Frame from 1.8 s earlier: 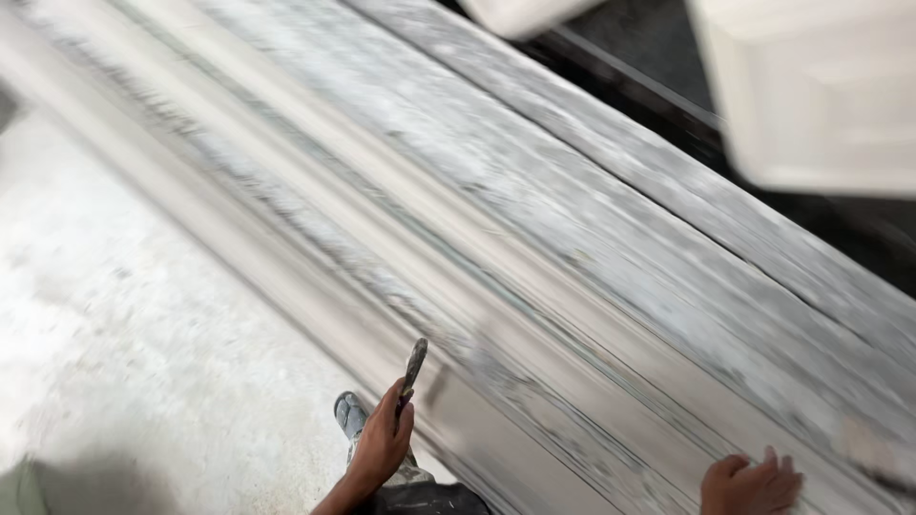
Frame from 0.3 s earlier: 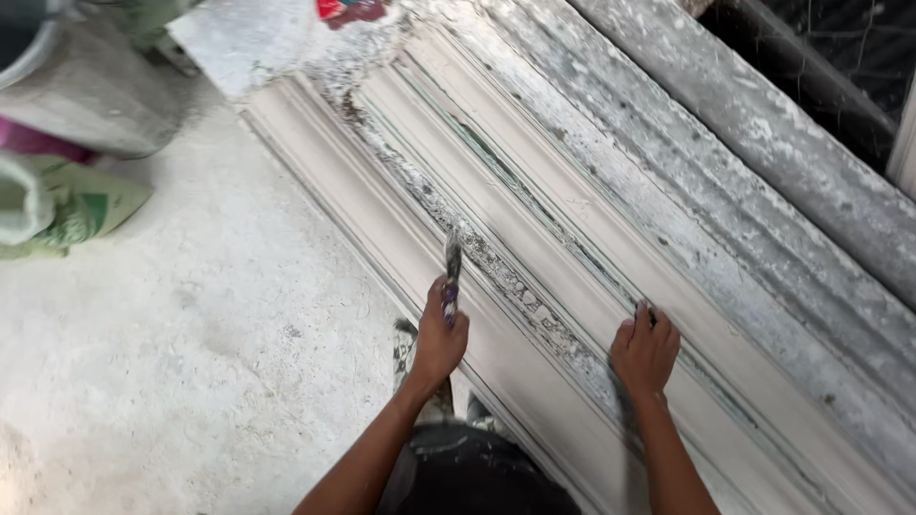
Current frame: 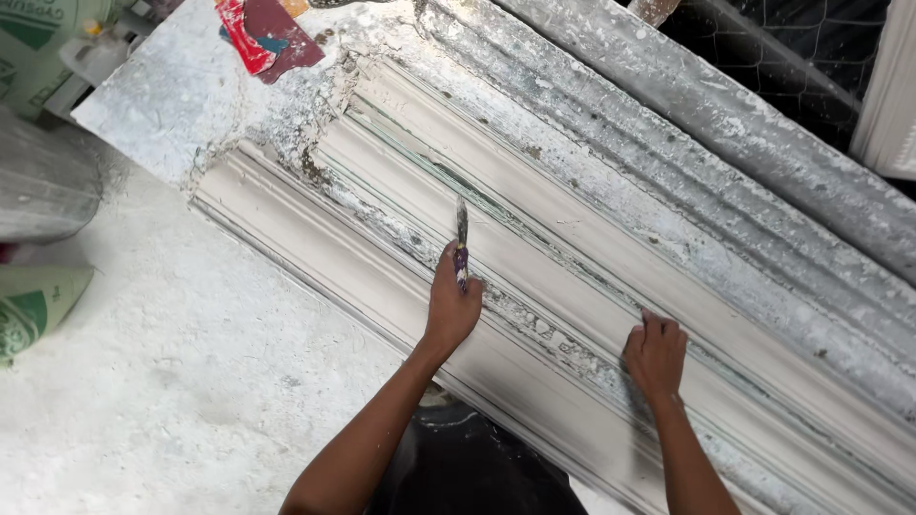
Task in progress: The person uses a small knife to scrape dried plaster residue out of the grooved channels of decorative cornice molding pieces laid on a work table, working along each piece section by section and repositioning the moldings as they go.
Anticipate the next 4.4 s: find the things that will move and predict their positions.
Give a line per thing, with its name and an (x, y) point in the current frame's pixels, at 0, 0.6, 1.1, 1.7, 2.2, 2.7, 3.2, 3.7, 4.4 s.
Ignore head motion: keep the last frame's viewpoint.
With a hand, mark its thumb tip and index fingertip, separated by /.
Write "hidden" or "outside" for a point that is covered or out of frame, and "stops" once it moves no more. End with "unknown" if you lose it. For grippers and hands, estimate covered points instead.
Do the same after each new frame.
small putty knife with purple handle: (461, 246) (461, 194) (444, 182) (436, 177) (427, 235) (511, 315) (400, 271) (428, 255) (377, 213)
left hand: (471, 280)/(453, 243) (487, 226)/(456, 200) (491, 203)/(448, 196) (473, 193)/(438, 176) (440, 260)/(418, 241) (510, 326)/(510, 310) (420, 297)/(400, 272) (444, 298)/(421, 285) (386, 232)/(358, 214)
right hand: (639, 329)/(644, 313) (643, 315)/(648, 314) (594, 295)/(625, 259) (595, 296)/(626, 270) (581, 297)/(591, 276) (529, 329)/(516, 319) (501, 283)/(516, 252) (494, 273)/(505, 239) (495, 267)/(507, 232)

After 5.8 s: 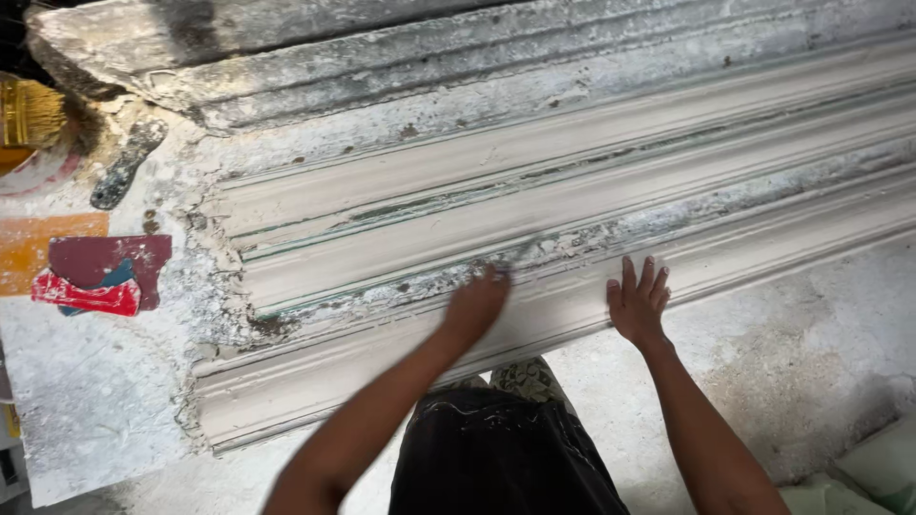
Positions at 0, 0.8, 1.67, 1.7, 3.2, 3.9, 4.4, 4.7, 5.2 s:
small putty knife with purple handle: (504, 266) (749, 189) (892, 153) (887, 155) (906, 133) outside outside outside outside
long green-edged cornice molding: (630, 189) (630, 189) (630, 189) (630, 189) (685, 163) (715, 161) (727, 162) stops
left hand: (496, 291)/(498, 280) (752, 205)/(739, 202) (879, 177)/(874, 169) (874, 180)/(870, 171) (903, 152)/(897, 145) outside outside outside outside
right hand: (606, 280)/(624, 253) (708, 306)/(728, 282) outside outside outside outside outside outside outside

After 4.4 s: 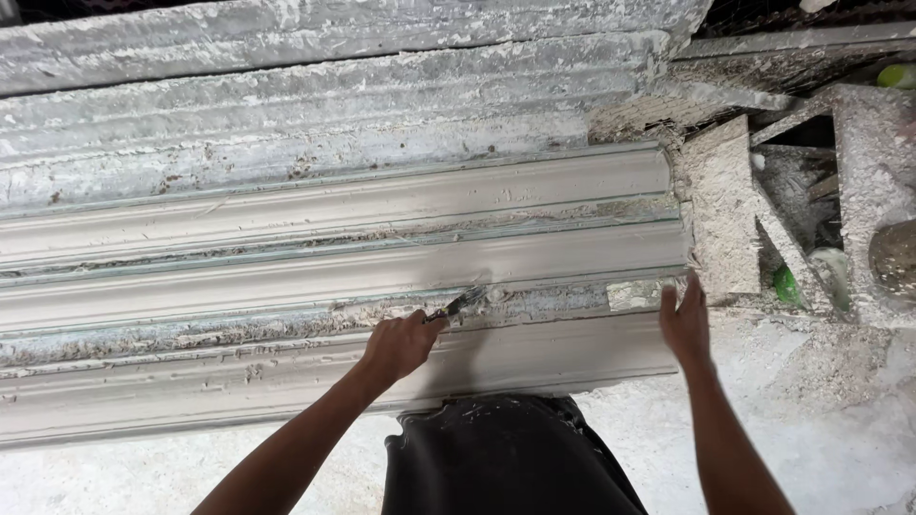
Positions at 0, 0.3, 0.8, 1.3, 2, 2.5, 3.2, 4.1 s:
small putty knife with purple handle: (455, 305) (560, 307) (539, 305) (639, 293) (519, 326) (213, 446) outside outside
long green-edged cornice molding: (343, 279) (343, 279) (343, 279) (343, 279) (343, 279) (343, 279) (343, 279) (142, 292)
left hand: (433, 332)/(443, 319) (531, 331)/(547, 316) (515, 334)/(523, 319) (633, 325)/(627, 315) (498, 360)/(515, 319) (229, 467)/(202, 449) outside outside
right hand: (663, 275)/(693, 259) (669, 298)/(697, 279) (668, 312)/(688, 296) (681, 314)/(696, 299) (680, 305)/(700, 290) (357, 332)/(360, 316) outside/(4, 454) outside

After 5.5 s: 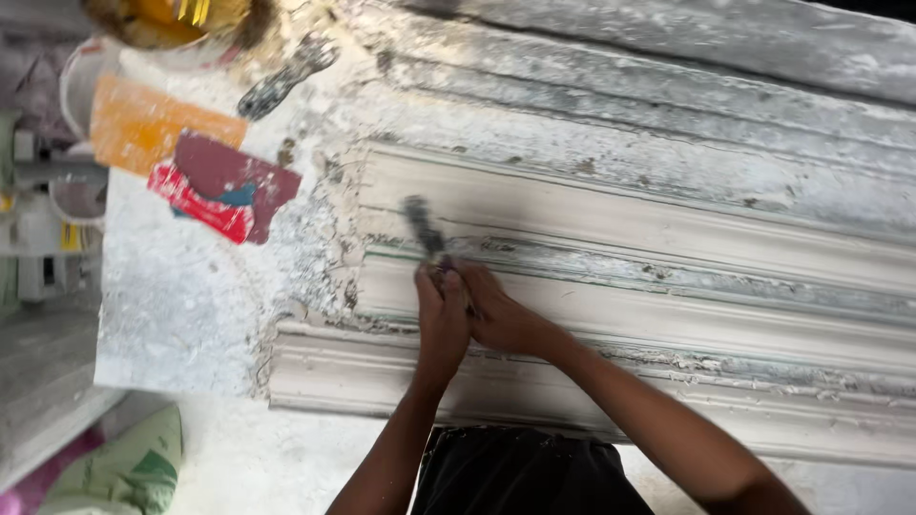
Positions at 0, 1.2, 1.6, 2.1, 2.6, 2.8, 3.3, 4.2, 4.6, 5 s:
small putty knife with purple handle: (434, 250) (647, 271) (903, 305) (901, 299) outside outside outside outside outside outside
long green-edged cornice molding: (651, 225) (651, 225) (651, 225) (651, 225) (651, 225) (651, 225) (651, 225) (651, 225) outside outside
left hand: (450, 274)/(444, 257) (628, 271)/(639, 256) (898, 301)/(881, 292) (892, 300)/(888, 278) outside outside outside outside outside outside
right hand: (459, 320)/(445, 266) (778, 393)/(804, 374) (735, 385)/(762, 363) outside outside outside outside outside outside outside

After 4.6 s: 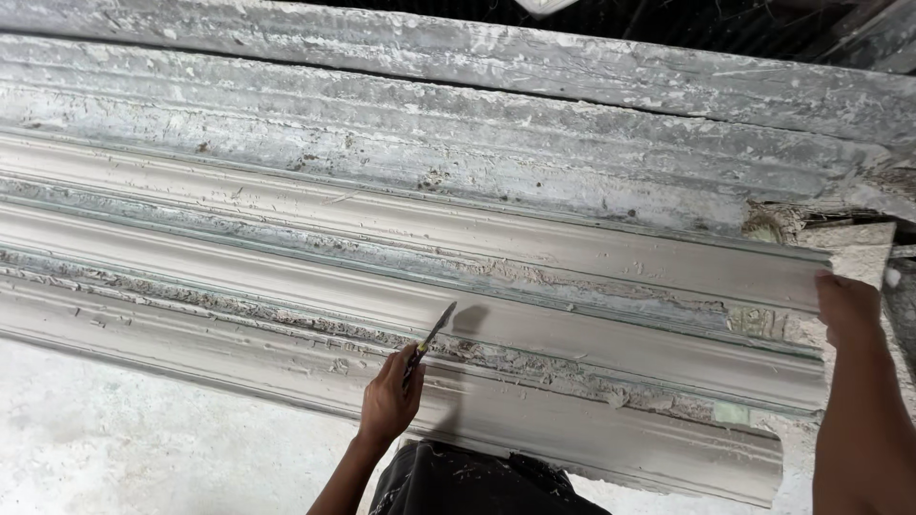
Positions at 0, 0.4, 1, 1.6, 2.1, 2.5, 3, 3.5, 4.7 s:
small putty knife with purple handle: (428, 340) (422, 310) (426, 276) (481, 278) (549, 290) (580, 298) (590, 297) (476, 250) (577, 270)
long green-edged cornice molding: (415, 225) (443, 227) (444, 214) (467, 221) stops
left hand: (421, 367)/(414, 344) (427, 316)/(423, 297) (382, 292)/(413, 281) (456, 282)/(484, 279) (515, 294)/(535, 290) (558, 320)/(562, 313) (567, 314)/(578, 295) (450, 270)/(460, 261) (551, 289)/(563, 282)
right hand: (813, 256)/(812, 269) (825, 265)/(826, 266) (820, 264)/(852, 264) (729, 373)/(760, 354) (675, 386)/(705, 366) (672, 385)/(704, 365) (676, 384)/(715, 369) (678, 384)/(713, 367) (791, 337)/(825, 324)

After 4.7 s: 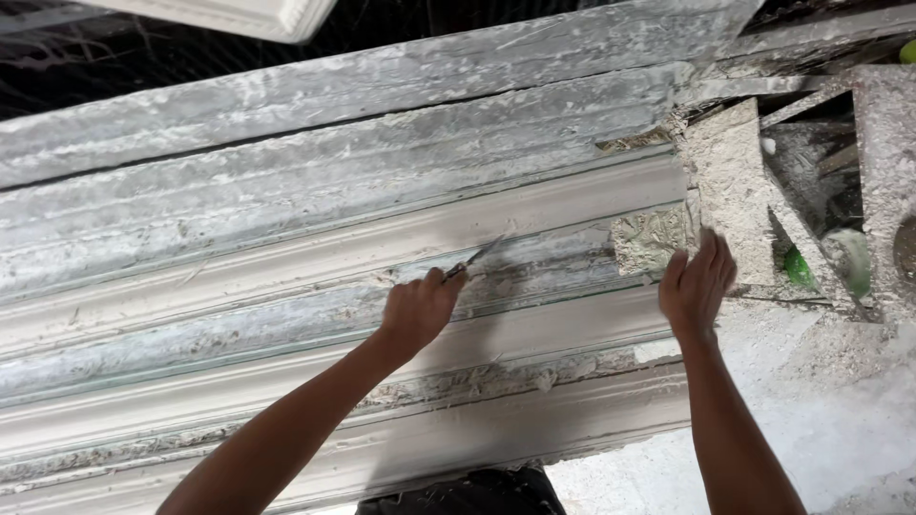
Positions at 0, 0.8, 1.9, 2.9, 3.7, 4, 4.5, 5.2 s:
small putty knife with purple handle: (471, 259) (624, 239) (370, 347) (364, 309) (376, 279) (370, 297) (388, 328) (394, 298)
long green-edged cornice molding: (351, 252) (372, 241) (307, 277) (271, 286) stops
left hand: (453, 287)/(462, 275) (622, 272)/(621, 256) (387, 372)/(354, 354) (351, 343)/(359, 328) (355, 288)/(369, 290) (343, 329)/(356, 318) (372, 369)/(369, 331) (443, 316)/(396, 311)
right hand: (678, 247)/(702, 223) (670, 230)/(680, 205) (722, 203)/(681, 180) (547, 263)/(565, 232) (534, 286)/(543, 264) (538, 286)/(546, 263) (551, 281)/(555, 257) (465, 266)/(462, 229)

